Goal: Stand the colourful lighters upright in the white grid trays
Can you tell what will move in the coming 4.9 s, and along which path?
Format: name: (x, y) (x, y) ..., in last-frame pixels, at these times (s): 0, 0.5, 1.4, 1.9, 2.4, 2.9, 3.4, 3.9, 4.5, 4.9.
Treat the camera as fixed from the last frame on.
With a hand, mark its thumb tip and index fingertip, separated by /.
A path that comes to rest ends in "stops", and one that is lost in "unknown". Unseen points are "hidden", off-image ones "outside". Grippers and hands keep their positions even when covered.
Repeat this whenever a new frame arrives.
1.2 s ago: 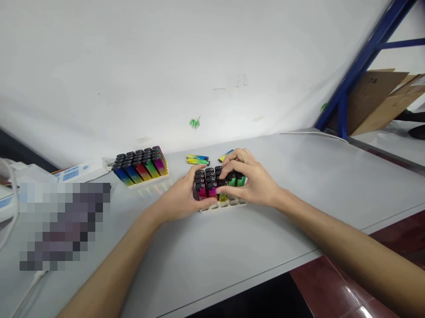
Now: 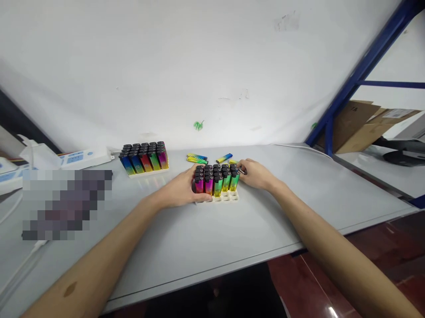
green and yellow lighter: (238, 168) (236, 166) (241, 159) (240, 154) (247, 160) (246, 161) (245, 161) (243, 154) (234, 184) (229, 185)
left hand: (213, 199)/(209, 171) (214, 197)/(208, 166) (217, 188)/(204, 158) (216, 189)/(204, 160) (213, 192)/(204, 162) (213, 191)/(203, 162) (214, 190)/(203, 161) (213, 189)/(204, 161) (217, 194)/(206, 162) (217, 196)/(206, 160)
right hand: (238, 174)/(237, 171) (235, 175)/(232, 171) (239, 151)/(237, 155) (242, 148)/(238, 156) (245, 154)/(249, 168) (245, 152)/(247, 168) (245, 152)/(245, 169) (238, 156)/(240, 158) (226, 187)/(235, 183) (224, 189)/(232, 183)

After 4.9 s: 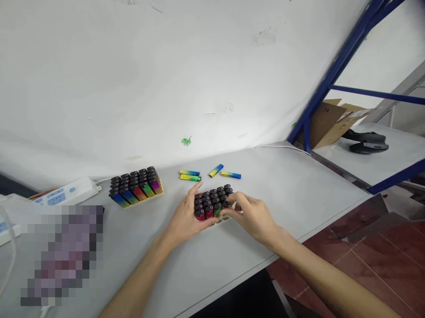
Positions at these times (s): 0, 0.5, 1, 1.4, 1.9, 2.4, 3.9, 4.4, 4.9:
blue and yellow lighter: (231, 175) (231, 175) (229, 174) (238, 171) (244, 175) (241, 175) (245, 176) (241, 179) (239, 181)
right hand: (222, 212)/(228, 205) (227, 211)/(229, 205) (239, 175)/(239, 177) (240, 167)/(242, 168) (243, 164)/(236, 169) (239, 168)/(236, 173) (247, 164)/(241, 179) (241, 167)/(234, 180) (236, 170)/(235, 182)

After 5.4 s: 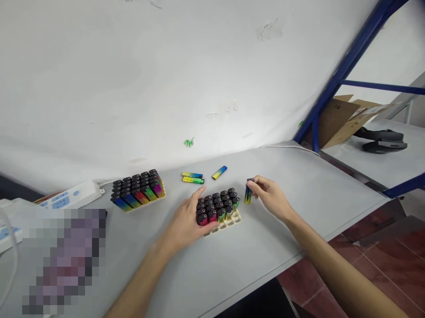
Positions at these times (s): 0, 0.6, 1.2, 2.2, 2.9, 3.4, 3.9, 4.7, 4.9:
blue and yellow lighter: (248, 192) (241, 209) (237, 209) (232, 201) stops
blue and yellow lighter: (219, 172) (219, 172) (219, 172) (221, 175) (228, 180) (228, 180) (228, 179) (243, 171) (244, 176)
left hand: (216, 221)/(204, 187) (216, 221)/(204, 188) (215, 222)/(204, 187) (215, 226)/(206, 190) (215, 222)/(204, 189) (215, 223)/(205, 189) (216, 222)/(205, 189) (213, 215)/(199, 186) (213, 212)/(196, 185)
right hand: (248, 182)/(252, 191) (240, 210)/(239, 208) (237, 210)/(244, 207) (229, 176)/(225, 171) (236, 182)/(233, 178) (235, 182)/(235, 180) (234, 183)/(235, 181) (239, 170)/(240, 172) (244, 166)/(236, 175)

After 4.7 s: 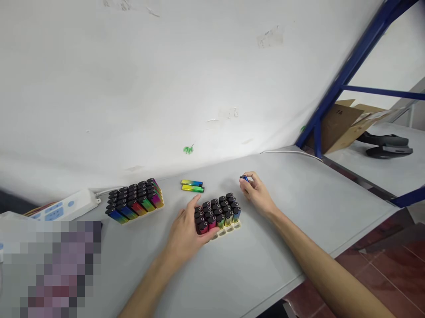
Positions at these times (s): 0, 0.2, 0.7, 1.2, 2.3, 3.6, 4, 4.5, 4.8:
blue and yellow lighter: (245, 179) (246, 185) (247, 186) (250, 188) (242, 206) (203, 227) stops
green and yellow lighter: (193, 188) (193, 188) (193, 188) (193, 188) (193, 188) (192, 189) (206, 187) (247, 177) (246, 182)
left hand: (214, 227)/(199, 195) (214, 224)/(196, 194) (212, 220)/(197, 197) (211, 224)/(200, 198) (198, 229)/(203, 211) (210, 239)/(203, 203) (209, 238)/(203, 202) (207, 234)/(202, 201) (207, 232)/(201, 199)
right hand: (241, 178)/(242, 180) (246, 175)/(238, 184) (247, 176)/(241, 189) (248, 176)/(248, 194) (244, 203)/(244, 196) (198, 191)/(211, 189) (211, 186)/(215, 181) (239, 176)/(243, 177) (247, 172)/(241, 184)

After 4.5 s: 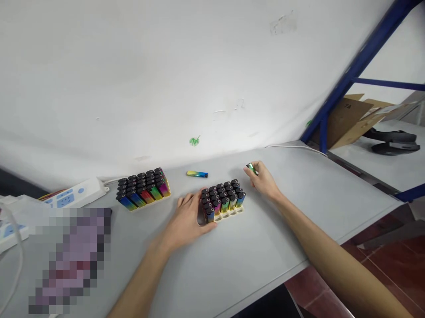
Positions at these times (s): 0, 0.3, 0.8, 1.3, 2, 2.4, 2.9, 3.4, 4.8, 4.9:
green and yellow lighter: (252, 169) (252, 174) (252, 178) (257, 177) (244, 175) (244, 201) (221, 213) (218, 211) stops
blue and yellow lighter: (197, 174) (197, 174) (197, 174) (197, 174) (197, 174) (197, 174) (197, 174) (197, 174) (254, 173) (255, 174)
right hand: (245, 168)/(248, 169) (253, 164)/(247, 176) (251, 168)/(253, 182) (255, 168)/(255, 181) (245, 172)/(246, 175) (249, 205)/(250, 196) (225, 216)/(222, 211) (224, 176)/(223, 176) (253, 165)/(254, 176) (253, 166)/(253, 176)

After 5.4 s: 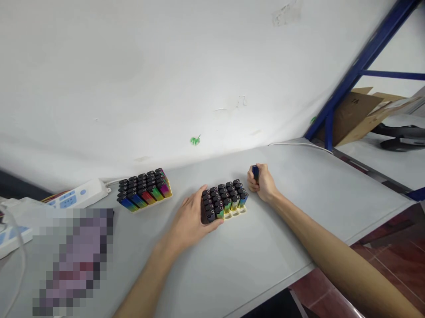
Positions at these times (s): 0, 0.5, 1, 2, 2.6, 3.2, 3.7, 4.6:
blue and yellow lighter: (256, 174) (254, 172) (247, 174) (229, 208) stops
right hand: (255, 164)/(254, 176) (255, 163)/(251, 176) (248, 164)/(241, 172) (231, 215)/(234, 212) (270, 162)/(254, 172) (259, 176)/(262, 183) (263, 176)/(266, 185) (268, 174)/(269, 186)

